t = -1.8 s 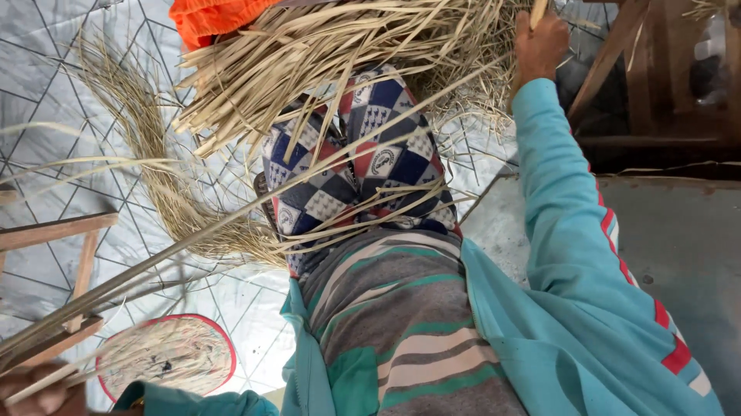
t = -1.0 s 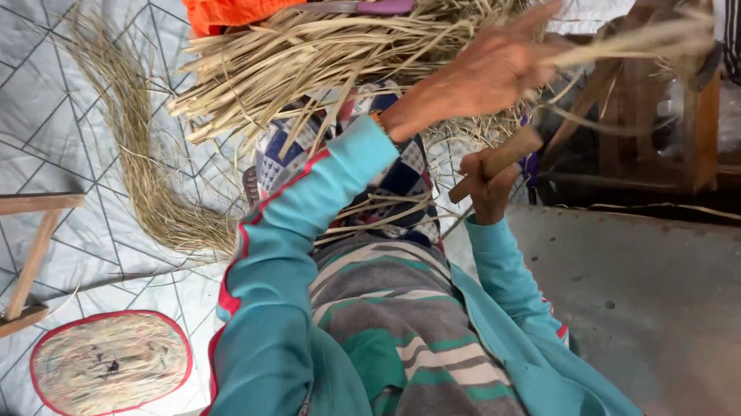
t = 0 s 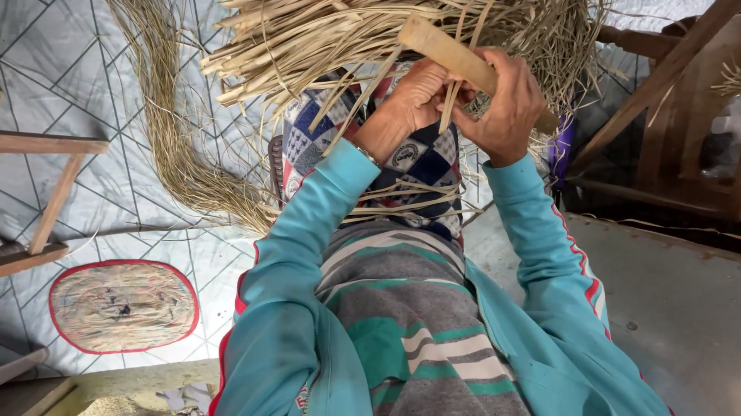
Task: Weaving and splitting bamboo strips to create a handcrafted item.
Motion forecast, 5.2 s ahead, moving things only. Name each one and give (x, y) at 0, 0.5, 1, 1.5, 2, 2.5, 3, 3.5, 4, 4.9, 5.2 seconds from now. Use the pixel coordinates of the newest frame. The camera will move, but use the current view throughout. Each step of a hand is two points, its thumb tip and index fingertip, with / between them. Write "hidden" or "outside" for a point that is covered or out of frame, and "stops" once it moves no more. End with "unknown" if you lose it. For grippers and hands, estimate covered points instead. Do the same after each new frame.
flat wooden scraper stick: (477, 72) (523, 77) (528, 55) (468, 51) (433, 62) (444, 91) (478, 207) (467, 106) (489, 96) (488, 46) (473, 68)
long folded bamboo strip: (461, 58) (496, 80) (522, 88) (498, 89) (467, 86) (465, 116) (448, 56) (486, 12) (468, 16) (508, 73) (493, 88)
left hand: (473, 65)/(476, 55) (489, 81)/(502, 58) (498, 64)/(486, 70) (448, 38)/(459, 58) (433, 24)/(429, 40) (430, 21)/(418, 42) outside/(412, 6) outside outside (476, 35)/(477, 48) (474, 13)/(480, 39)
right hand: (444, 91)/(484, 55) (530, 75)/(499, 96) (538, 84)/(531, 78) (465, 70)/(472, 77) (434, 84)/(447, 100) (439, 115)/(455, 134) (471, 184)/(458, 207) (481, 79)/(458, 102) (506, 67)/(472, 81) (474, 59)/(485, 63) (463, 84)/(474, 101)

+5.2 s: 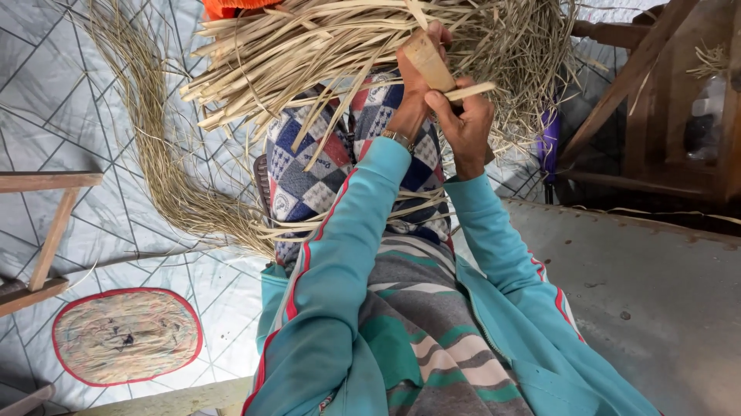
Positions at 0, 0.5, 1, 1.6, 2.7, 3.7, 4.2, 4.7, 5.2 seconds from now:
flat wooden scraper stick: (438, 76) (450, 116) (468, 80) (434, 62) (480, 114) (421, 65) (452, 77) (426, 72) (390, 100)
long folded bamboo strip: (461, 92) (425, 20) (457, 82) (467, 82) (420, 73) (467, 68) (430, 63) (442, 80) (437, 93)
left hand: (436, 23)/(446, 47) (428, 17)/(439, 32) (408, 22)/(426, 31) (425, 30)/(424, 43) (371, 17)/(368, 20) (417, 33)/(425, 39) (367, 23)/(384, 34) (378, 31)/(401, 41) (382, 28)/(399, 42)
right hand: (429, 92)/(443, 107) (441, 133)/(462, 149) (446, 100)/(464, 106) (435, 76)/(439, 85) (474, 155)/(467, 175) (433, 82)/(439, 97) (436, 97)/(465, 88) (420, 101)/(440, 63) (401, 103)/(414, 102)

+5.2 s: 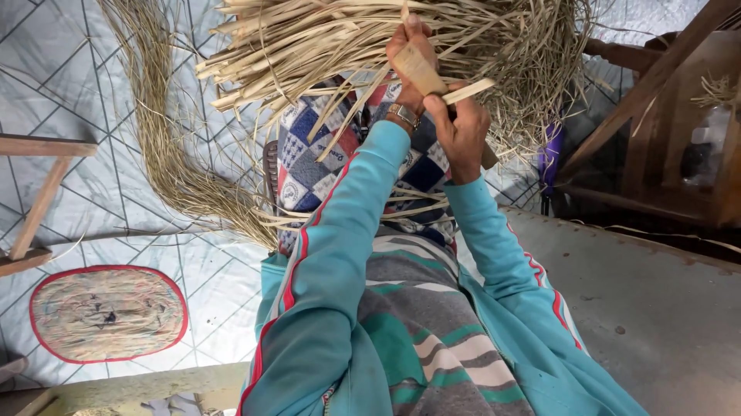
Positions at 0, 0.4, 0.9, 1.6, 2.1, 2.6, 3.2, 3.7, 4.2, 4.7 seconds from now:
flat wooden scraper stick: (435, 92) (422, 220) (440, 101) outside outside stops
long folded bamboo strip: (461, 94) (432, 76) (414, 119) (300, 69) (312, 97) (300, 83) (352, 137) (368, 147) (375, 136) (374, 133)
knife with purple handle: hidden hidden hidden outside outside outside (356, 114) (384, 124) (386, 118) (387, 119)
left hand: (411, 22)/(426, 39) (397, 6)/(408, 19) (394, 126)/(392, 131) (286, 82)/(265, 88) (290, 81)/(288, 63) (289, 87)/(295, 67) (349, 139)/(352, 114) (368, 153)/(372, 131) (371, 143)/(375, 122) (370, 140)/(376, 123)
right hand: (429, 99)/(440, 100) (442, 181)/(438, 182) (457, 124)/(486, 134) outside outside outside (401, 145)/(381, 118) (423, 154)/(405, 126) stops

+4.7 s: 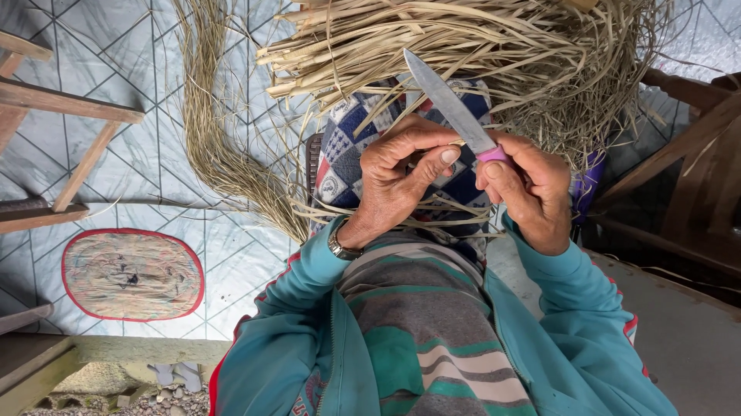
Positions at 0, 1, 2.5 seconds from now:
long folded bamboo strip: (455, 143) (451, 143) (468, 159)
knife with purple handle: (470, 131) (466, 135) (490, 159)
left hand: (449, 150)/(461, 133) (450, 144)/(459, 138) (463, 162)/(471, 152)
right hand: (493, 166)/(479, 138) (488, 171)/(475, 145) (513, 188)/(505, 162)

